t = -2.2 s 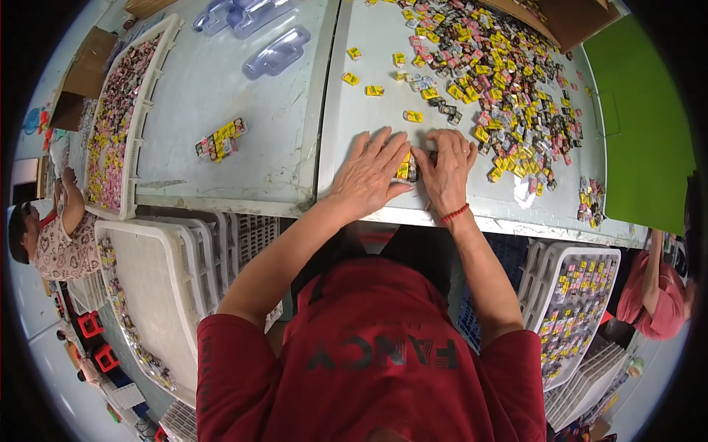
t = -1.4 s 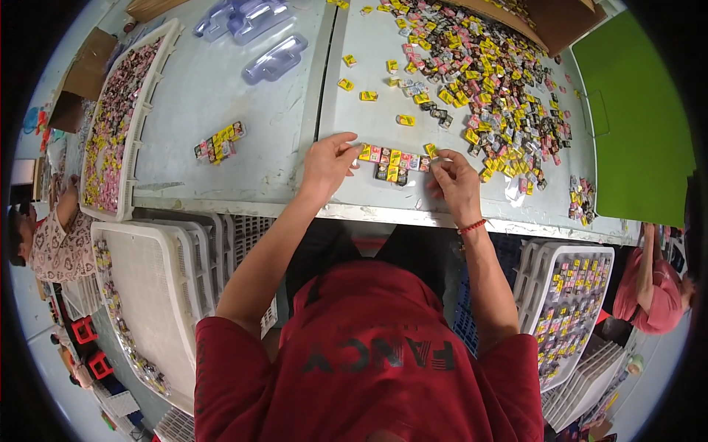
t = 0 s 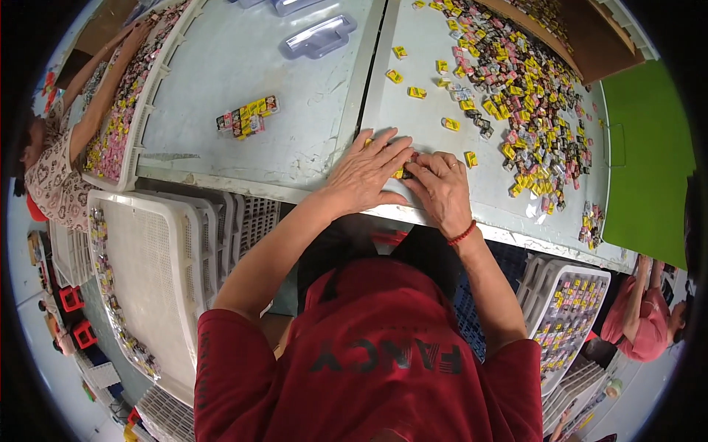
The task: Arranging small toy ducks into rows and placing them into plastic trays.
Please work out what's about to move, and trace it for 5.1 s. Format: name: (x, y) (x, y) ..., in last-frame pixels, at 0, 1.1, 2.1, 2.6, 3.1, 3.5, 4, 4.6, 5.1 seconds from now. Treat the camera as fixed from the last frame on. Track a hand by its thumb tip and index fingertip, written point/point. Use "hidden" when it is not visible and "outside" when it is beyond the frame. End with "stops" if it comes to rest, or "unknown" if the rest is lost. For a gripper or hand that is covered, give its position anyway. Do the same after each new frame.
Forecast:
clear plastic tray filled with toy ducks: (404, 168) (396, 156) (243, 115) stops
clear T-shaped plastic tray: hidden hidden hidden (332, 37) (319, 35) (308, 38) (405, 175) (421, 170) (421, 170)
small stack of bluish plastic trays: (317, 38) (317, 38) (317, 38) (333, 37) (322, 34) stops
left hand: (402, 201)/(409, 151) (352, 143)/(350, 132) (217, 123)/(216, 119) (329, 55)/(326, 48) (314, 50)/(318, 47) (312, 36)/(304, 44) (381, 171)/(389, 160) (408, 115)/(414, 101) (426, 128)/(422, 103)
right hand: (409, 182)/(410, 164) (442, 164)/(442, 152) (298, 93)/(301, 85) (356, 165)/(352, 156) (347, 164)/(342, 156) (409, 129)/(420, 106) (413, 123)/(429, 93) (476, 120)/(472, 103) (468, 120)/(466, 104)

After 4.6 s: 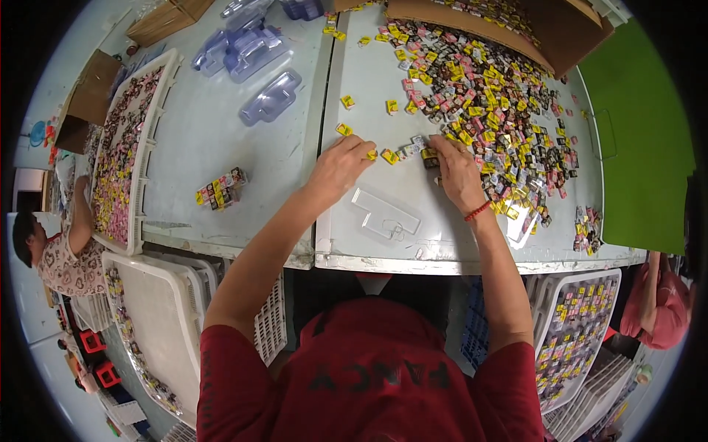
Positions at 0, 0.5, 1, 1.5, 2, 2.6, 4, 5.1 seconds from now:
pair of yellow toy ducks: (379, 156) (390, 153) (387, 152) (371, 160) (369, 159) (367, 161) (371, 202) (385, 209)
pair of pink toy ducks: hidden hidden hidden (395, 110) (404, 115) (406, 119) (394, 194) (396, 205)
left hand: (368, 162)/(371, 147) (390, 170)/(384, 145) (390, 162)/(390, 147) (370, 164)/(370, 152) (369, 165)/(369, 151) (368, 167)/(365, 155) (369, 204)/(371, 189) (384, 216)/(390, 198)
right hand: (440, 152)/(433, 135) (430, 154)/(426, 137) (431, 142)/(428, 131) (402, 115)/(402, 107) (408, 114)/(411, 104) (412, 124)/(412, 112) (398, 197)/(396, 181) (403, 211)/(404, 200)

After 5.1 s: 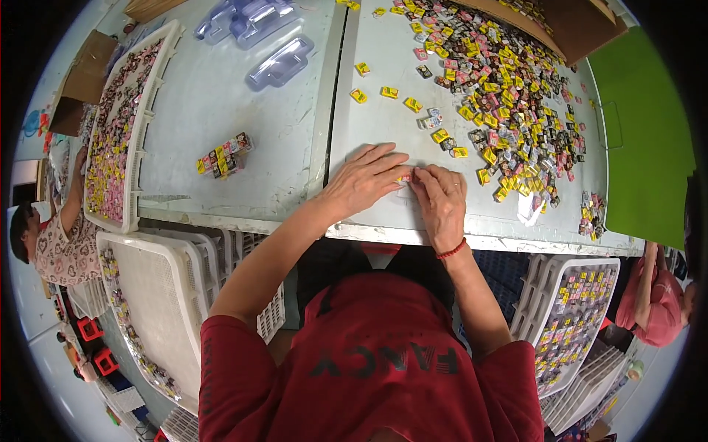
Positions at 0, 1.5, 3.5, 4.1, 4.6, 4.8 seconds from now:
yellow toy duck: (413, 105) (391, 127) (410, 134) (414, 157) (417, 174) (420, 177)
gray toy ducks: hidden (426, 128) (459, 149) (432, 182) stops
left hand: (395, 188)/(403, 169) (388, 136)/(392, 123) (417, 142)/(416, 130) (417, 189)/(422, 176) (417, 185)/(421, 174) (387, 149)/(392, 137)
right hand: (415, 183)/(418, 171) (424, 139)/(423, 125) (452, 152)/(459, 138) (434, 187)/(438, 172) (429, 203)/(434, 181) (437, 198)/(443, 177)

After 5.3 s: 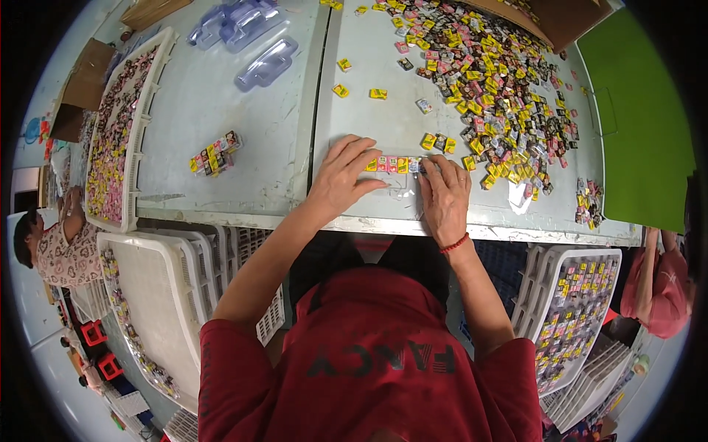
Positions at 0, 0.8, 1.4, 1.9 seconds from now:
yellow toy duck: (428, 141) (428, 141) (419, 134) (414, 130)
left hand: (376, 173)/(377, 154) (400, 151)/(405, 137) (416, 143)/(419, 131) (416, 144)/(422, 126)
right hand: (426, 177)/(428, 161) (450, 160)/(455, 144) (433, 137)/(435, 124) (468, 100)/(471, 87)

